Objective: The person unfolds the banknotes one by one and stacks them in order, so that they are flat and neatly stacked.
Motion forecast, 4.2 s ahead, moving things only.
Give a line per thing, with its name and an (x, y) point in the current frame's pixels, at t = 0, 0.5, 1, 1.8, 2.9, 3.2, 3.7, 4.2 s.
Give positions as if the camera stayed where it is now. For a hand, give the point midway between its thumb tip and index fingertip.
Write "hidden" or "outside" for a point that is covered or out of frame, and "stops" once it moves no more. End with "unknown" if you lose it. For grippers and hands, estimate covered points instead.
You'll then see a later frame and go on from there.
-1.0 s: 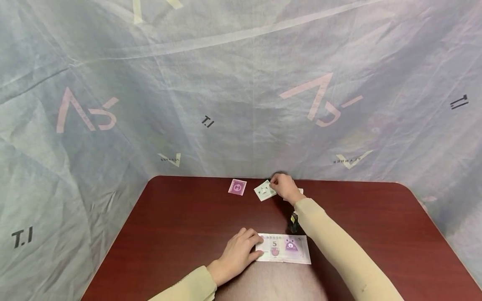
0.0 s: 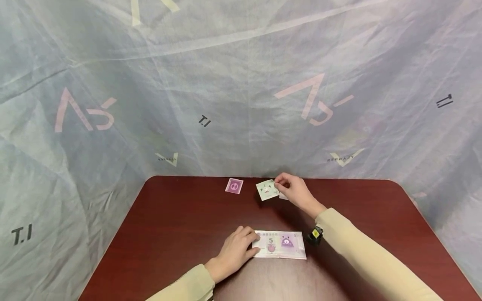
light green banknote: (267, 190) (277, 200) (282, 216) (283, 224) (280, 232) (279, 240) stops
left hand: (260, 245) (260, 244) (259, 244) (267, 228) (260, 232) (259, 238) stops
right hand: (276, 185) (287, 195) (292, 210) (297, 217) (303, 231) (299, 239) stops

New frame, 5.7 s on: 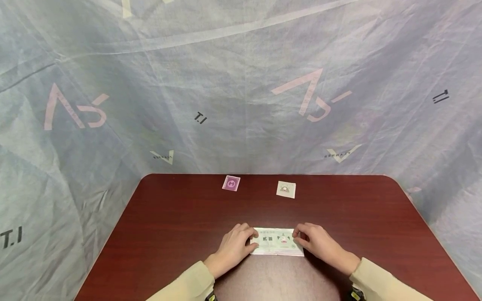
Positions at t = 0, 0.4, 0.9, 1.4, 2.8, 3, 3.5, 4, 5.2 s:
beige banknote: (285, 190) (285, 190) (285, 190) (285, 190) (285, 191) (286, 190) (285, 192) (285, 194) (286, 204)
right hand: (296, 239) (300, 227) (305, 200) (300, 187) (293, 188) (293, 189) (291, 187) (292, 186) (297, 197)

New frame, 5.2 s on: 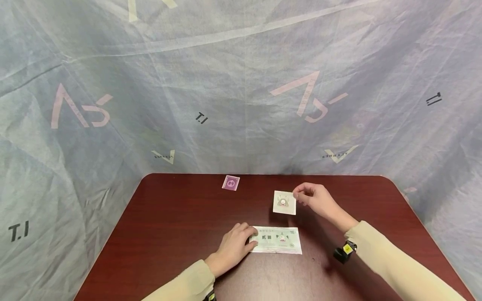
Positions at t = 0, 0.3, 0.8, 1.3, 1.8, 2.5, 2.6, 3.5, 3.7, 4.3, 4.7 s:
beige banknote: (285, 202) (284, 210) (282, 221) (280, 226) (280, 226) (276, 226) (276, 226) (275, 227) (275, 229) (275, 236) (274, 238)
left hand: (257, 240) (257, 239) (256, 238) (263, 228) (265, 223) (256, 222) (255, 222) (257, 226) (257, 229) (258, 235) (256, 237)
right hand: (295, 196) (295, 202) (292, 214) (290, 217) (291, 218) (298, 219) (296, 219) (296, 228) (295, 230) (293, 237) (291, 239)

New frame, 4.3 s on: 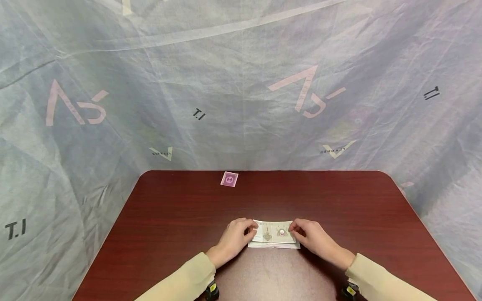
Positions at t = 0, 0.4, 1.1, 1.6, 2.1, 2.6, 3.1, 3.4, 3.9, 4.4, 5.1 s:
left hand: (257, 231) (255, 233) (256, 235) (256, 234) (255, 231) (238, 201) (223, 181) stops

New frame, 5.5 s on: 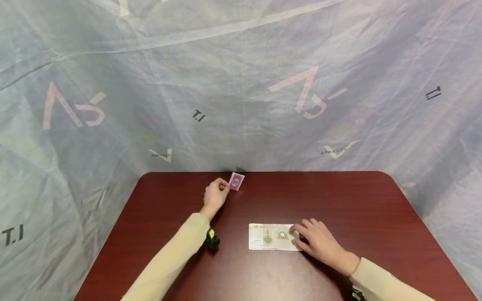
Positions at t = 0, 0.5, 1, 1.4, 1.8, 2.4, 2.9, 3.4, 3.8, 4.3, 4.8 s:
magenta banknote: (236, 181) (245, 191) (255, 205) (265, 216) (271, 222) (274, 221) (273, 220) (272, 223) (273, 223) (275, 219) (273, 216)
left hand: (229, 187) (237, 193) (246, 203) (256, 212) (262, 215) (266, 215) (266, 215) (256, 207) (257, 213) (258, 216) (252, 213)
right hand: (292, 238) (293, 237) (293, 238) (294, 238) (287, 222) (284, 216) (283, 218) (283, 216) (284, 215) (291, 211) (293, 212)

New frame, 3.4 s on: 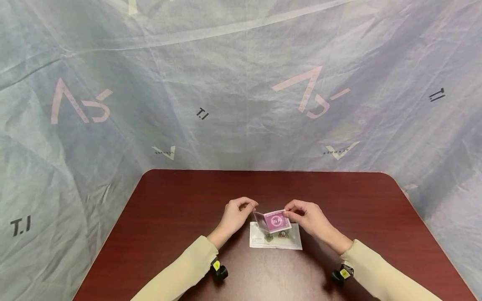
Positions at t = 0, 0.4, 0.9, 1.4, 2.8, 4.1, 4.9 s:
magenta banknote: (273, 222) (274, 221) (277, 217) (274, 214) (274, 230) stops
left hand: (257, 206) (259, 212) (259, 215) (254, 211) (258, 228) (260, 232) (262, 234)
right hand: (285, 215) (286, 214) (293, 210) (295, 211) (291, 233) stops

